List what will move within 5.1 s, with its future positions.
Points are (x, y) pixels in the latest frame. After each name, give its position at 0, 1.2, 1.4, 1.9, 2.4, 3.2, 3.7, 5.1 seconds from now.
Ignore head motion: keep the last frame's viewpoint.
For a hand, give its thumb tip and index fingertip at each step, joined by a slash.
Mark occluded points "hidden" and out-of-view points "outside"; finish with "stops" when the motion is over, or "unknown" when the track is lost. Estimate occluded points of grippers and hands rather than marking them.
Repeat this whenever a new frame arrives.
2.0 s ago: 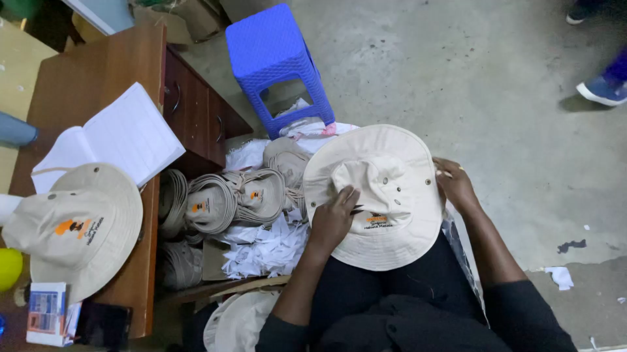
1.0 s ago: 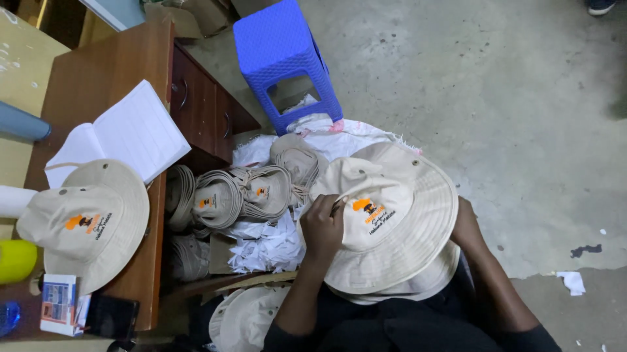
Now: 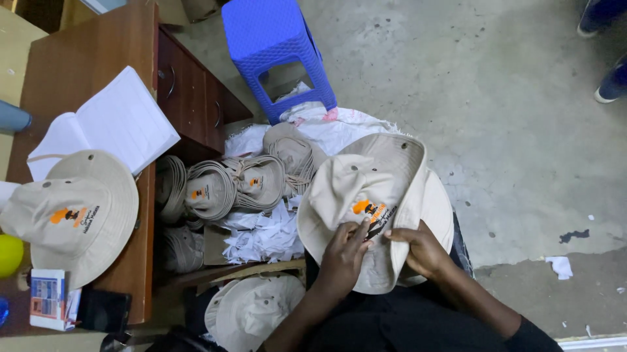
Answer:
small red-handled thread snips: (368, 231) (368, 237) (367, 238) (366, 238) (364, 238) (364, 239) (365, 236) (347, 228)
left hand: (368, 244)/(368, 220) (367, 249)/(366, 225) (368, 249)/(364, 225) (367, 243)/(366, 226) (363, 244)/(363, 225) (362, 248)/(361, 229) (361, 243)/(364, 228) (343, 236)/(344, 219)
right hand: (385, 237)/(378, 217) (386, 245)/(378, 232) (385, 244)/(389, 241) (385, 246)/(377, 233) (380, 245)/(376, 244) (380, 246)/(372, 228) (378, 245)/(370, 224) (376, 232)/(361, 218)

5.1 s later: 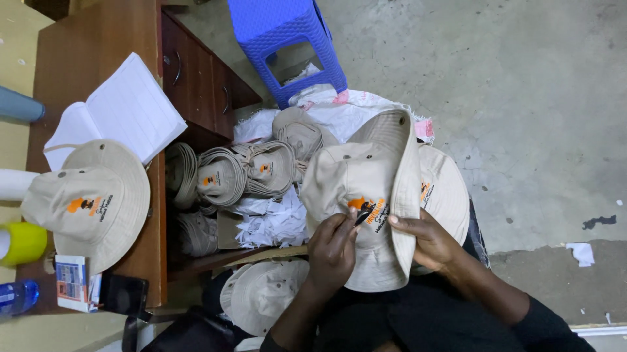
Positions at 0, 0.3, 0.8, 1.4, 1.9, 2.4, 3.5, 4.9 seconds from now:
beige safari hat with orange logo: (364, 198) (364, 197) (367, 201) (366, 203) (363, 204) (363, 205) (367, 207) (364, 211)
small red-handled thread snips: (357, 217) (358, 216) (361, 216) (360, 217) (355, 215) (354, 214) (342, 220) (342, 219)
right hand: (388, 221)/(372, 206) (387, 220)/(371, 204) (395, 216)/(376, 210) (386, 214)/(375, 208) (386, 216)/(378, 214) (382, 215)/(375, 214) (392, 213)/(393, 218) (382, 212)/(383, 217)

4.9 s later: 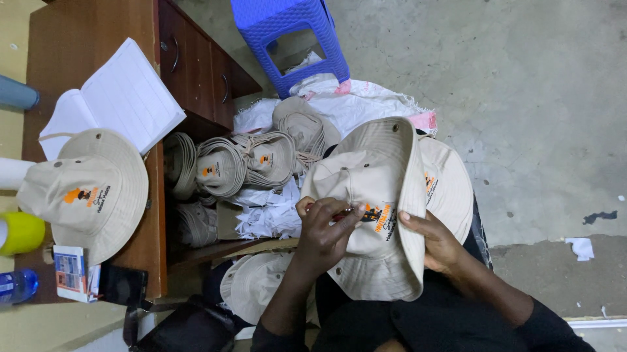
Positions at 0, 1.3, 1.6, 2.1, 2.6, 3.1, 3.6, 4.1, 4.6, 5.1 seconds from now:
right hand: (387, 207)/(388, 212) (387, 210)/(387, 210) (386, 209)/(386, 210) (385, 208)/(385, 210) (386, 209)/(385, 211) (386, 208)/(385, 209) (387, 207)/(386, 209) (387, 207)/(384, 209) (387, 207)/(385, 210) (385, 206)/(375, 202)

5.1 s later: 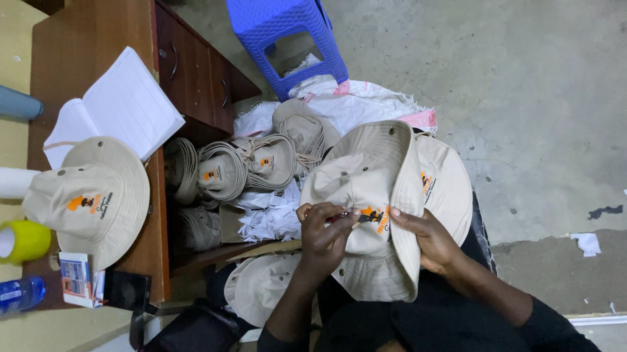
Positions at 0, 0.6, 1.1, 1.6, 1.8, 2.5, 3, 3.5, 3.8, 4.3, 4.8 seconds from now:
small red-handled thread snips: (347, 216) (350, 215) (350, 214) (351, 214) (351, 214) (351, 215) (351, 230) stops
left hand: (355, 218)/(362, 210) (358, 217)/(367, 212) (362, 218)/(368, 207) (364, 221)/(367, 209) (364, 221)/(366, 209) (362, 219)/(364, 208) (359, 237)/(362, 220) (361, 236)/(365, 221) stops

